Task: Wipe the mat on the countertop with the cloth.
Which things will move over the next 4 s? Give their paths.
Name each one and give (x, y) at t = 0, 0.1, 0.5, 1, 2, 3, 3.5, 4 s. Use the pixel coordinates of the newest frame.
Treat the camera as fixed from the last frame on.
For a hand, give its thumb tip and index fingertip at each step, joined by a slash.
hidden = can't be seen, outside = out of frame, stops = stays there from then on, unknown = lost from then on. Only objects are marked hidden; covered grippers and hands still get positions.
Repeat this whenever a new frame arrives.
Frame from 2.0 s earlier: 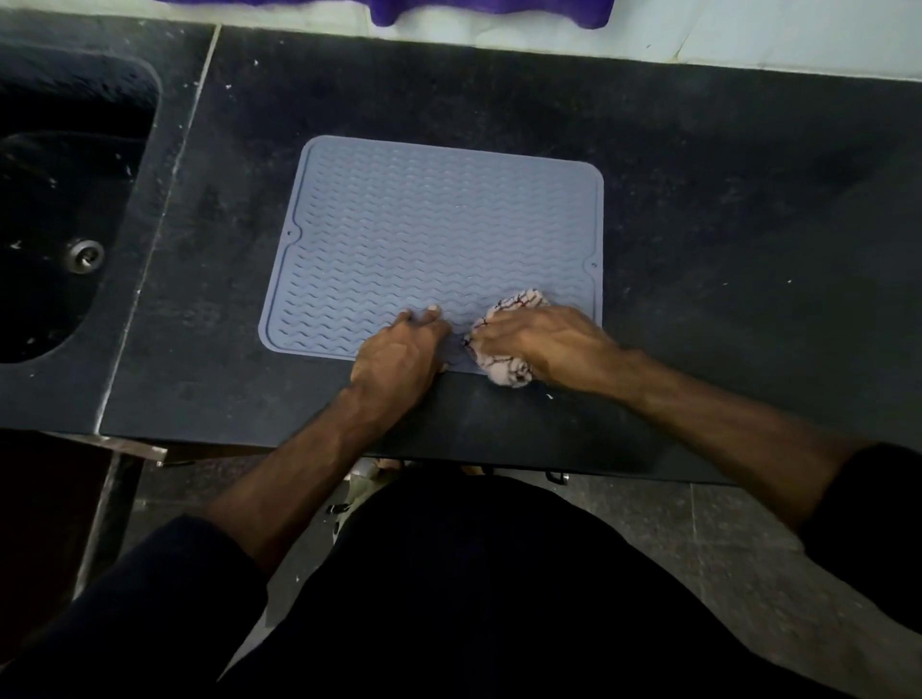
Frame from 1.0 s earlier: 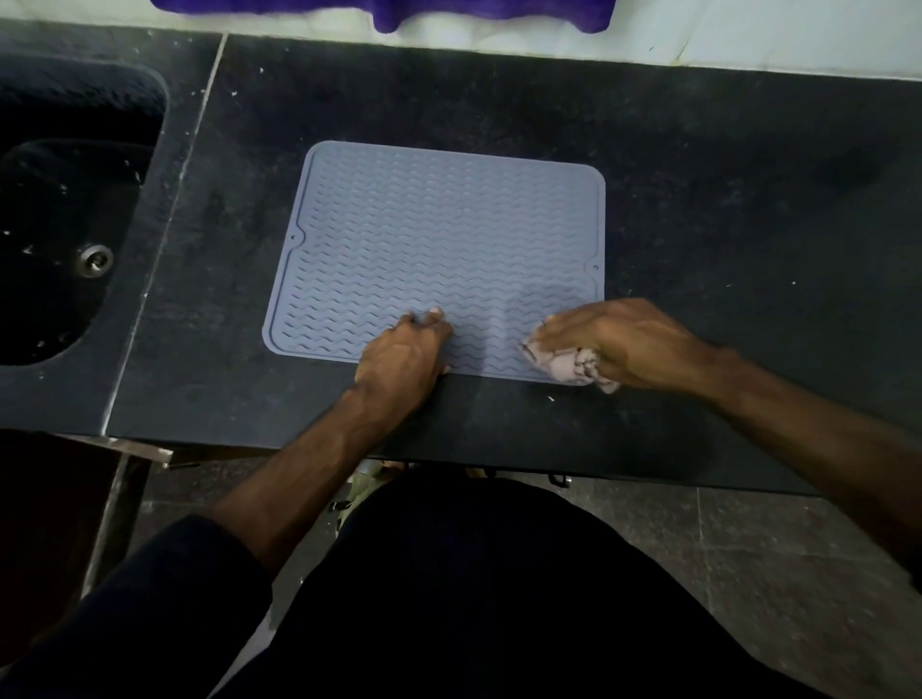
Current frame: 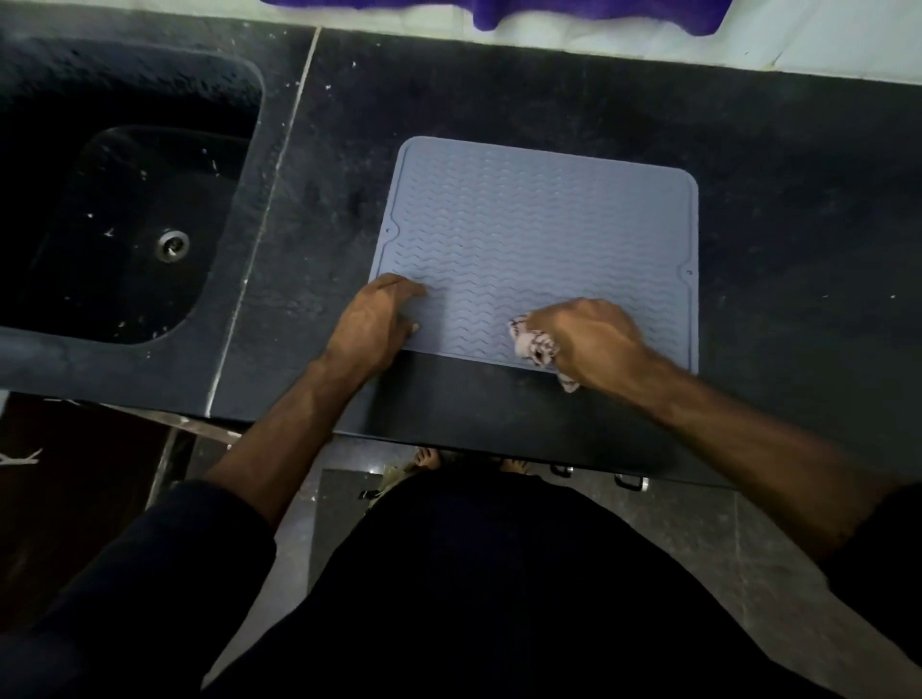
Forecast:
checkered cloth: (540, 346) (549, 343) (447, 334) (412, 322) (403, 319) (482, 346) (512, 342) (515, 341)
left hand: (410, 323)/(422, 289) (399, 319)/(414, 288) (368, 304)/(392, 286) (361, 283)/(383, 261) (363, 281)/(378, 241) (367, 301)/(384, 256) (368, 312)/(387, 264) (388, 319)/(393, 275)
right hand: (553, 351)/(533, 330) (558, 351)/(542, 329) (459, 335)/(449, 319) (423, 330)/(411, 308) (411, 325)/(401, 301) (490, 362)/(462, 334) (513, 353)/(490, 326) (523, 345)/(500, 325)

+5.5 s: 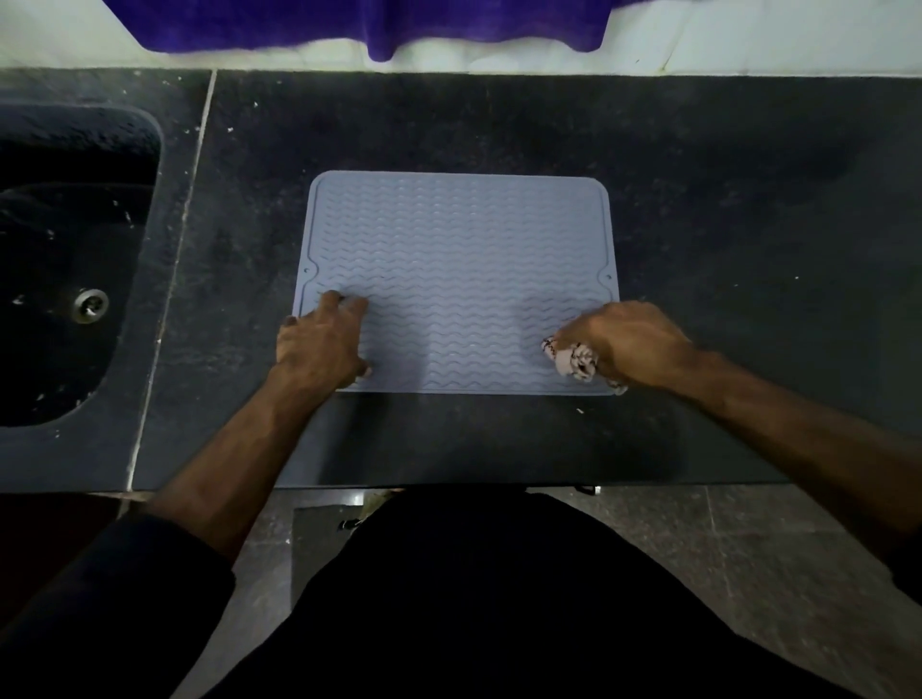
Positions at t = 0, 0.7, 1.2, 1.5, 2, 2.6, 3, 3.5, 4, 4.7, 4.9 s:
checkered cloth: (578, 359) (511, 277) (498, 288) (568, 273) (591, 291) (596, 207) (596, 263) (593, 251) (635, 388) (550, 301) (448, 233)
left hand: (372, 370)/(359, 299) (419, 355)/(413, 262) (418, 356)/(413, 263) (420, 354)/(414, 261) (434, 333)/(421, 257) (554, 221)/(589, 138) (550, 230)/(585, 157) (548, 231)/(581, 158) (554, 237)/(581, 164) (356, 224)/(359, 168) (300, 218)/(294, 159)
right hand: (580, 362)/(555, 346) (523, 272)/(525, 267) (494, 285)/(492, 284) (563, 277)/(560, 268) (573, 298)/(575, 288) (607, 204)/(608, 200) (605, 265)/(612, 256) (610, 257)/(606, 241) (623, 404)/(606, 374) (547, 303)/(550, 309) (455, 234)/(451, 243)

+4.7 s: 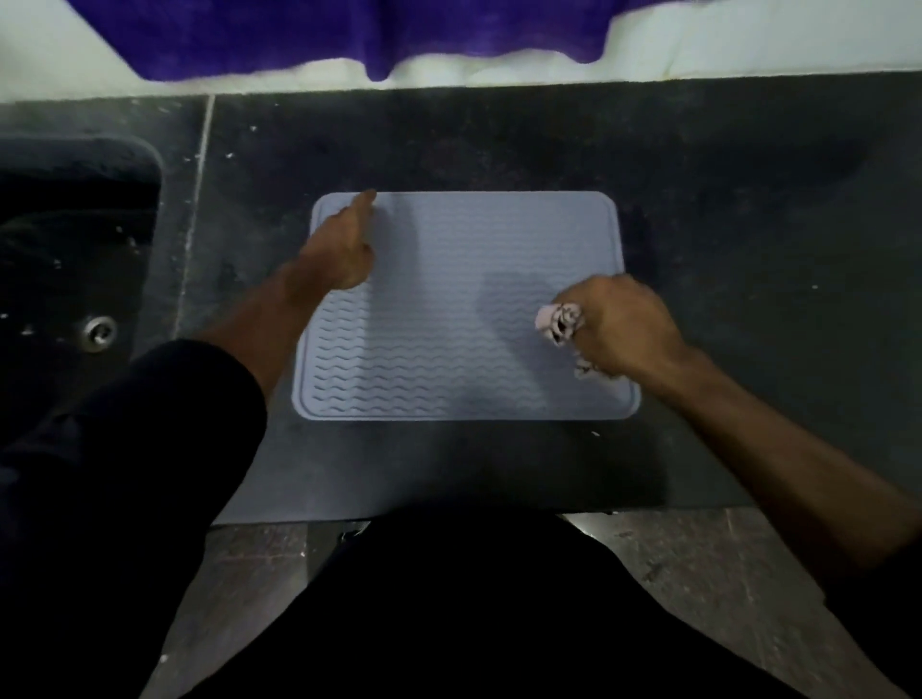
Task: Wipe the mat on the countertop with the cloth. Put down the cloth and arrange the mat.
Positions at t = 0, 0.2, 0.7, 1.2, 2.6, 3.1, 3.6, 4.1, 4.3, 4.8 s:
checkered cloth: (563, 326) (457, 258) (347, 199) (333, 227) (335, 392) (341, 399) (362, 334) (346, 306) (313, 313) (175, 344)
left hand: (362, 248)/(364, 191) (306, 245)/(298, 185) (282, 235)/(284, 155) (286, 239)/(304, 160) (326, 267)/(325, 179) (328, 264)/(316, 184) (336, 321)/(323, 263) (327, 334)/(329, 308) (297, 327)/(286, 316) (167, 369)/(112, 339)
right hand: (561, 328)/(564, 333) (464, 259)/(460, 269) (349, 206)/(342, 198) (339, 240)/(338, 218) (330, 420)/(310, 388) (344, 417)/(313, 395) (365, 344)/(339, 308) (323, 278)/(322, 280) (290, 319)/(290, 300) (163, 367)/(163, 343)

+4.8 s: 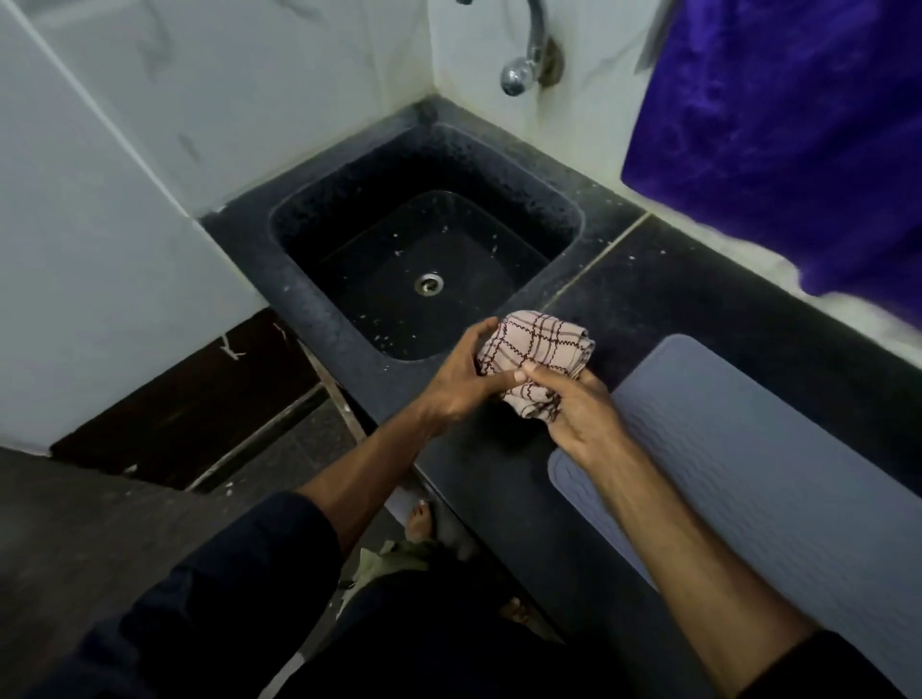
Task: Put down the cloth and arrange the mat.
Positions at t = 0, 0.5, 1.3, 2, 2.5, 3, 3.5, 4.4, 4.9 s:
gray-blue silicone mat: (771, 530) (771, 530) (771, 530) (771, 530) (771, 530) (771, 530) (771, 530) (743, 515) (745, 520)
checkered cloth: (534, 360) (470, 191) (421, 69) (423, 109) (437, 110) stops
left hand: (526, 375)/(500, 325) (376, 198)/(361, 153) (374, 136)/(373, 88) (372, 155)/(368, 109) (383, 148)/(375, 102) (456, 195)/(451, 135) (656, 353)/(661, 278) (631, 397)/(616, 385) (648, 404)/(629, 401)
right hand: (523, 371)/(525, 352) (457, 195)/(464, 181) (428, 72)/(424, 49) (435, 111)/(429, 86) (440, 144)/(442, 97) (482, 187)/(508, 144) (711, 340)/(769, 301) outside outside

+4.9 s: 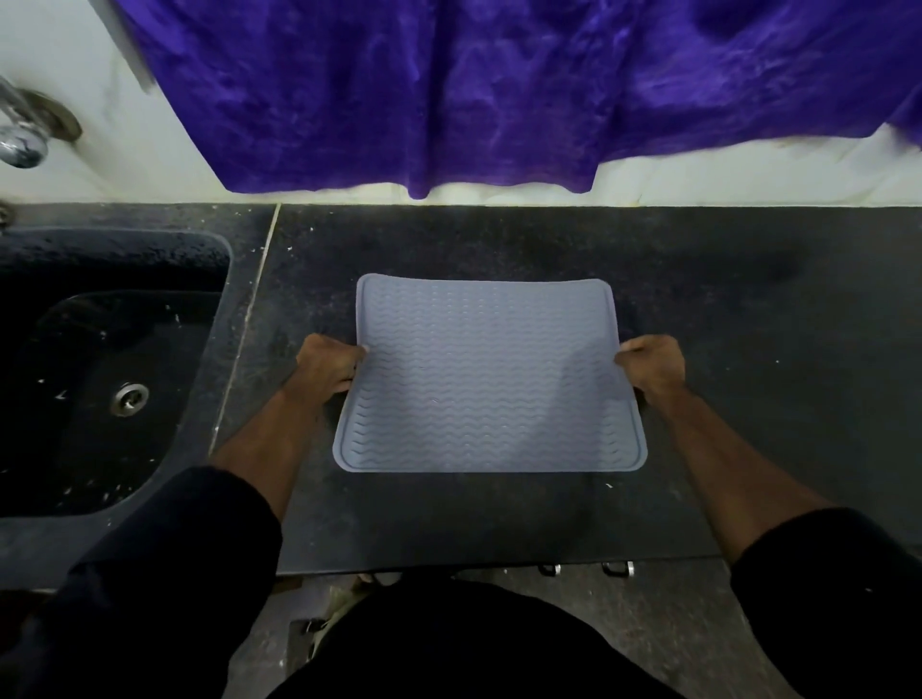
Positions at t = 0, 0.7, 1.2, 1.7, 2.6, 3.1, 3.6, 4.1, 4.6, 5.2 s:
gray-blue silicone mat: (490, 375) (483, 355) (468, 344) (425, 319) (326, 292) (326, 293) (330, 294) (333, 300) (350, 344) (344, 344)
left hand: (374, 352)/(363, 359) (464, 289)/(465, 292) (452, 288)/(458, 289) (385, 267)/(389, 272) (222, 255)/(229, 241) (227, 253)/(234, 243) (232, 258)/(241, 248) (237, 263)/(247, 252) (278, 394)/(280, 333) (241, 410)/(243, 383)
right hand: (621, 362)/(619, 358) (467, 289)/(474, 284) (456, 289)/(461, 283) (410, 276)/(398, 259) (295, 244)/(284, 230) (298, 244)/(288, 231) (305, 250)/(297, 236) (310, 256)/(301, 242) (342, 286)/(331, 270) (377, 365)/(393, 335)

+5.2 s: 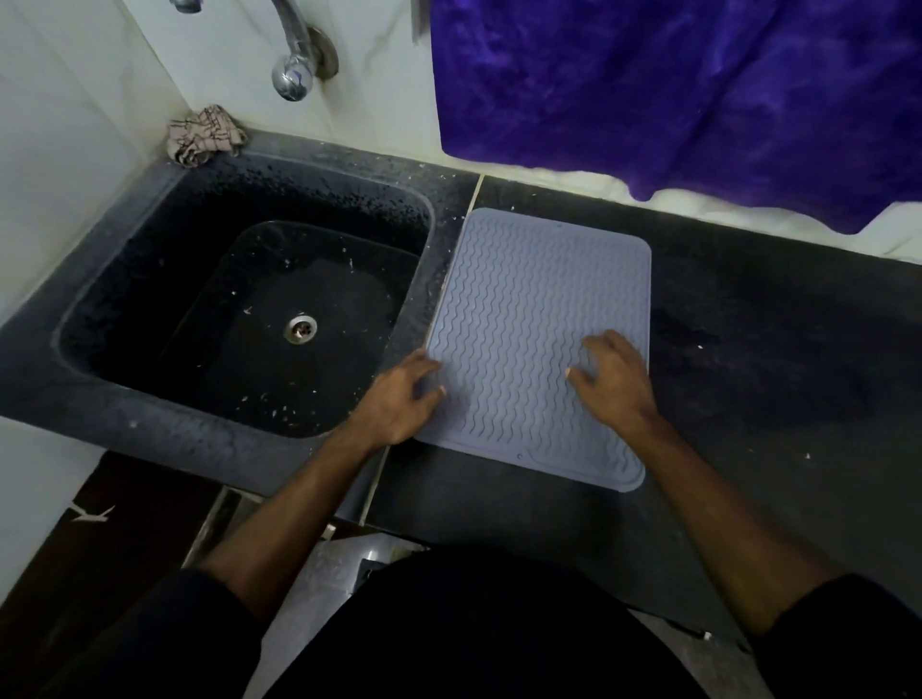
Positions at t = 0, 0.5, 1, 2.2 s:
left hand: (446, 384)/(445, 355) (450, 443)/(431, 371) (447, 447)/(431, 372) (458, 439)/(433, 372)
right hand: (571, 370)/(588, 341) (584, 421)/(616, 385) stops

